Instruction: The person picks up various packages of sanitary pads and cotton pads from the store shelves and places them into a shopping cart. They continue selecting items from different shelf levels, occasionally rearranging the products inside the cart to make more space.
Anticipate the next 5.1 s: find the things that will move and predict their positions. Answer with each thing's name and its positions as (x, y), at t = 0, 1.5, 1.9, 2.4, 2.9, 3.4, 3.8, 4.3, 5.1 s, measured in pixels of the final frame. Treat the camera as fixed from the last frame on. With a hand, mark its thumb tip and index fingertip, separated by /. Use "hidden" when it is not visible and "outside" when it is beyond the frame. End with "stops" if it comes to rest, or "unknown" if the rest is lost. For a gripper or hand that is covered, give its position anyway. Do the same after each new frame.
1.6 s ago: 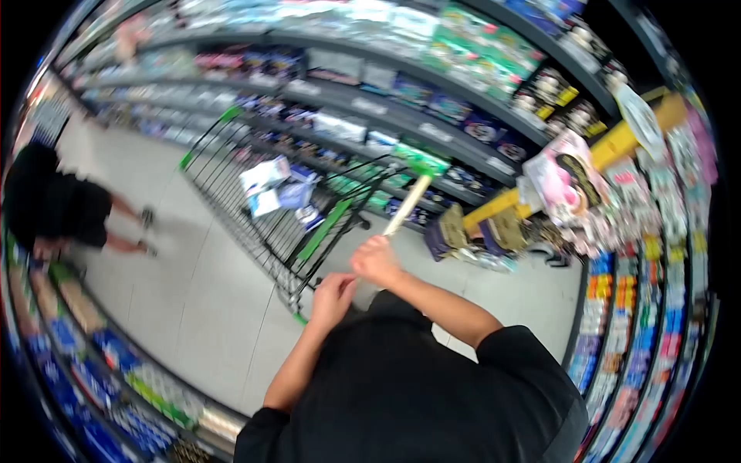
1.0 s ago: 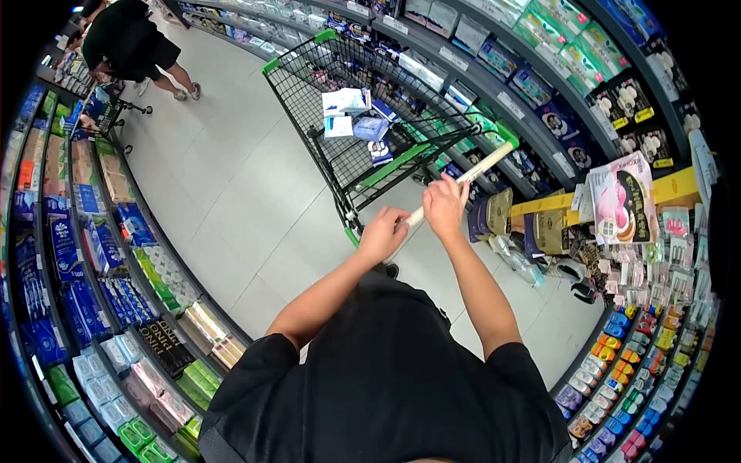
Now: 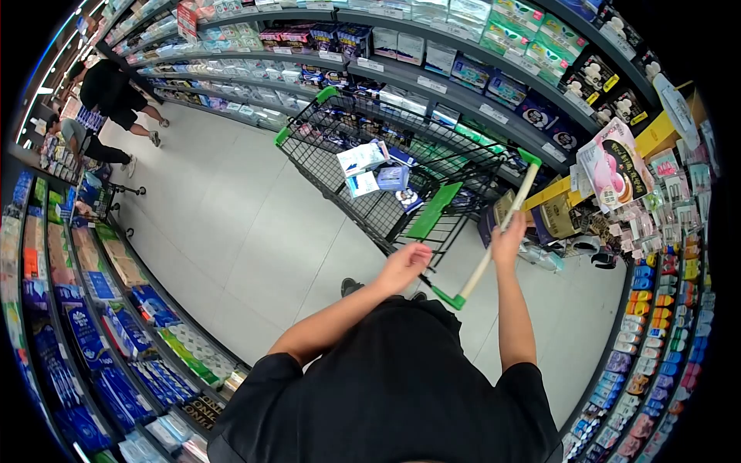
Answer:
black shopping cart with green trim: (396, 185) (382, 188) (388, 193) (392, 189) (386, 188) (380, 196) (389, 196) stops
white cotton pad pack with pink edge: (369, 154) (369, 154) (369, 154) (369, 154) (369, 154) (375, 168) (362, 118) (371, 74) (383, 42)
left hand: (424, 262)/(428, 253) (327, 158)/(330, 155) (343, 162)/(346, 162) (316, 158)/(317, 158) (314, 163)/(308, 164) (312, 180)/(313, 175) (350, 133)/(357, 105) (368, 87)/(359, 64) (377, 58)/(391, 38)
right hand: (499, 229)/(514, 211) (459, 160)/(471, 146) (238, 119)/(248, 124) (256, 120)/(263, 122) (357, 150)/(379, 154) (368, 167)/(385, 181) (357, 126)/(360, 128) (371, 94)/(379, 107) (367, 154)/(371, 156)

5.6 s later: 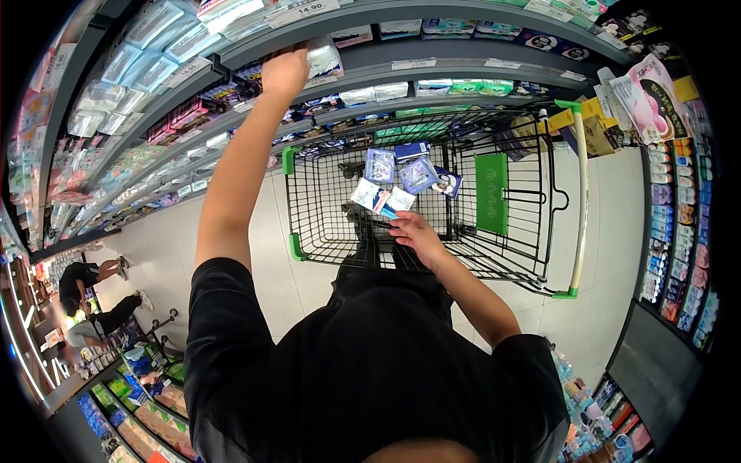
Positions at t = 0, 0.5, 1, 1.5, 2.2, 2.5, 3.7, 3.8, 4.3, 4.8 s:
white cotton pad pack with pink and blue stripe: (370, 196) (370, 196) (370, 196) (357, 193) (389, 66) (368, 43) (364, 51) (369, 52) (338, 57) (338, 57)
left hand: (308, 61)/(304, 45) (343, 170)/(340, 154) (368, 258)/(367, 248) (352, 212)/(331, 195) (379, 92)/(398, 53) (369, 58)/(366, 24) (372, 48)/(365, 35) (382, 40)/(380, 25) (403, 141)/(406, 124) (376, 272)/(380, 255)
right hand: (402, 223)/(397, 216) (418, 202)/(419, 198) (370, 210)/(381, 184) (362, 209)/(374, 179) (418, 213)/(441, 181) (422, 244)/(436, 213) (424, 231)/(429, 218) (428, 232)/(432, 221) (441, 220)/(446, 214) (446, 201)/(451, 196)

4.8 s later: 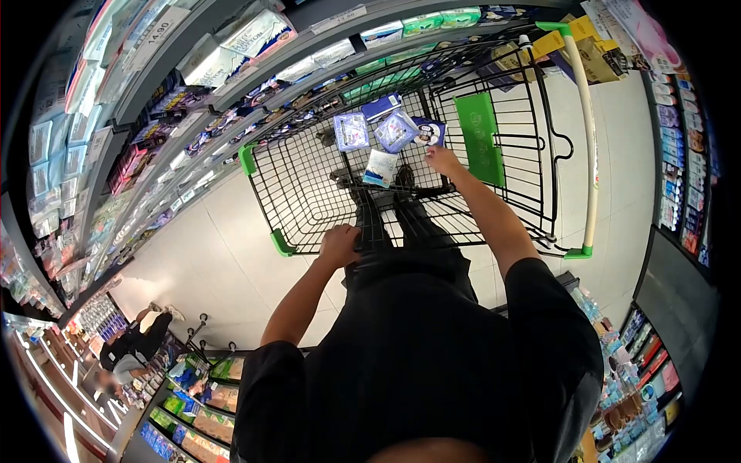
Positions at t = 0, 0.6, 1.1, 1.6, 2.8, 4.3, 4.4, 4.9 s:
white cotton pad pack with teal stripe: (381, 168) (377, 166) (378, 177) (368, 187) outside (281, 14) stops
left hand: (358, 255)/(358, 236) (361, 243)/(360, 231) (365, 240)/(364, 228) (372, 246)/(369, 223) (307, 4)/outside (360, 223)/(361, 207) (357, 240)/(357, 223) (363, 246)/(362, 222)
right hand: (422, 158)/(428, 150) (381, 171)/(386, 150) (381, 179)/(390, 157) (369, 189)/(376, 172) (393, 207)/(405, 179) (379, 249)/(386, 226) (389, 248)/(398, 224) (398, 247)/(407, 222)

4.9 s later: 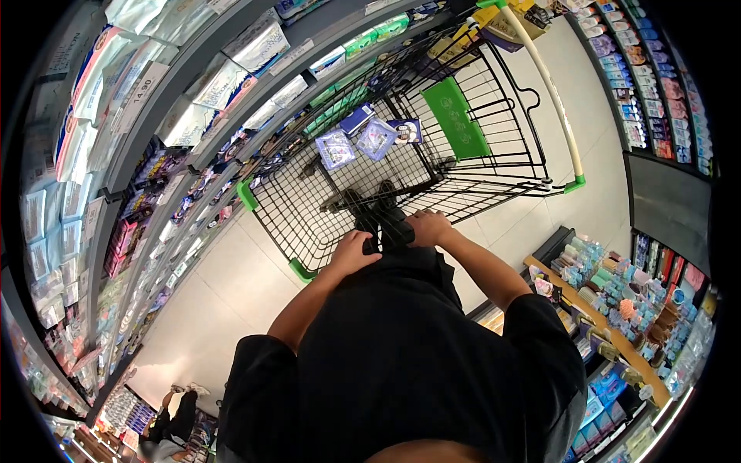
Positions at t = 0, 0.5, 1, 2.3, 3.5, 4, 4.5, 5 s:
lavender sanitary pad pack: (375, 138) (375, 138) (375, 138) (372, 146) (355, 58) (290, 25) stops
lavender sanitary pad pack: (336, 148) (336, 148) (336, 148) (336, 148) (336, 148) (336, 148) (336, 148) (356, 135)
left hand: (378, 257)/(369, 236) (384, 251)/(368, 236) (387, 250)/(368, 233) (356, 144)/(364, 139) (372, 143)/(372, 143) (383, 168)/(382, 167) (370, 167)/(368, 167) (350, 146)/(340, 146)
right hand: (410, 247)/(411, 222) (413, 245)/(405, 219) (401, 151)/(404, 141) (393, 151)/(395, 128) (383, 68)/(381, 38) (304, 3)/outside (399, 93)/(395, 86) (359, 141)/(374, 136)

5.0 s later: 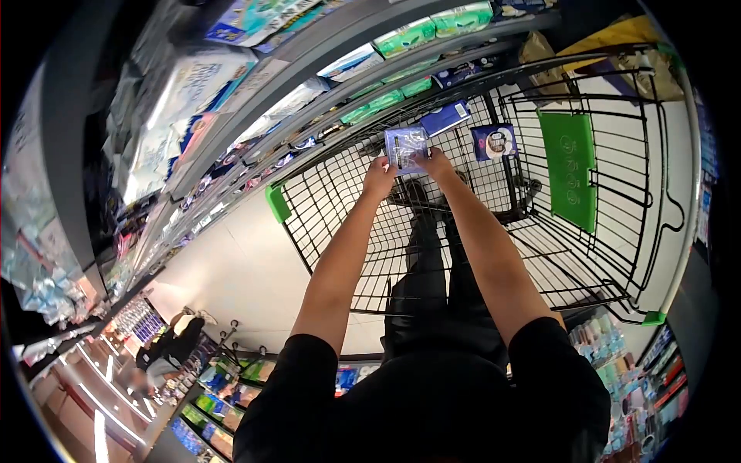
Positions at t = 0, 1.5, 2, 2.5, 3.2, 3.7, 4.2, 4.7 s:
lavender sanitary pad pack: (408, 150) (445, 262) outside outside stops
dark blue Kotex pad pack: (445, 118) (445, 118) (445, 118) (445, 118) (451, 120) (438, 153) (442, 218) (439, 235)
left hand: (395, 164)/(384, 157) (439, 276)/(426, 203) (411, 273)/(387, 231) (422, 272)/(405, 237) (458, 262)/(451, 240) (427, 224)/(402, 199) (421, 209)/(411, 199) (416, 230)/(410, 225)
right hand: (410, 157)/(433, 151) (474, 265)/(465, 228) unknown

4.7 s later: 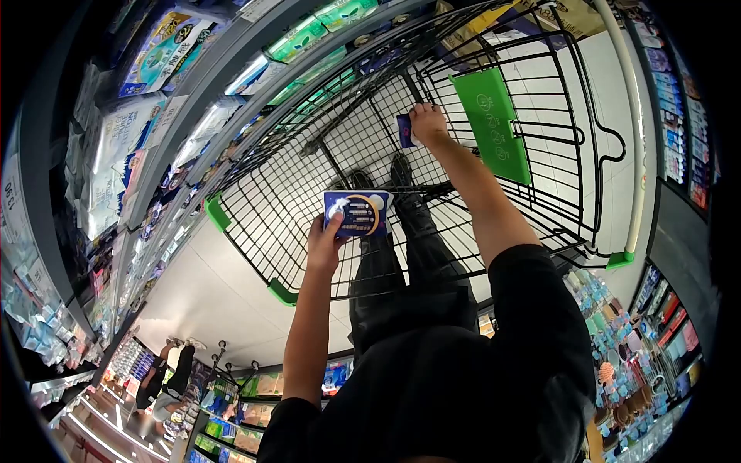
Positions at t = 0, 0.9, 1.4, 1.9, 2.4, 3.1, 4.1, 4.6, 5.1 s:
dark blue Kotex pad pack: (357, 214) (379, 231) (379, 233) (380, 221) (322, 163) (356, 115) (320, 155) (326, 194) hidden
dark blue Kotex pad pack: (411, 128) (448, 6) hidden hidden hidden hidden hidden hidden hidden
left hand: (337, 214)/(336, 211) (360, 246)/(358, 233) (360, 261)/(351, 241) (360, 248)/(352, 228) (310, 206)/(385, 215) (347, 241)/(330, 192) (292, 228)/(270, 186) (338, 250)/(248, 202) (358, 260)/(320, 227)
right hand: (418, 124)/(415, 113) (431, 39)/outside unknown

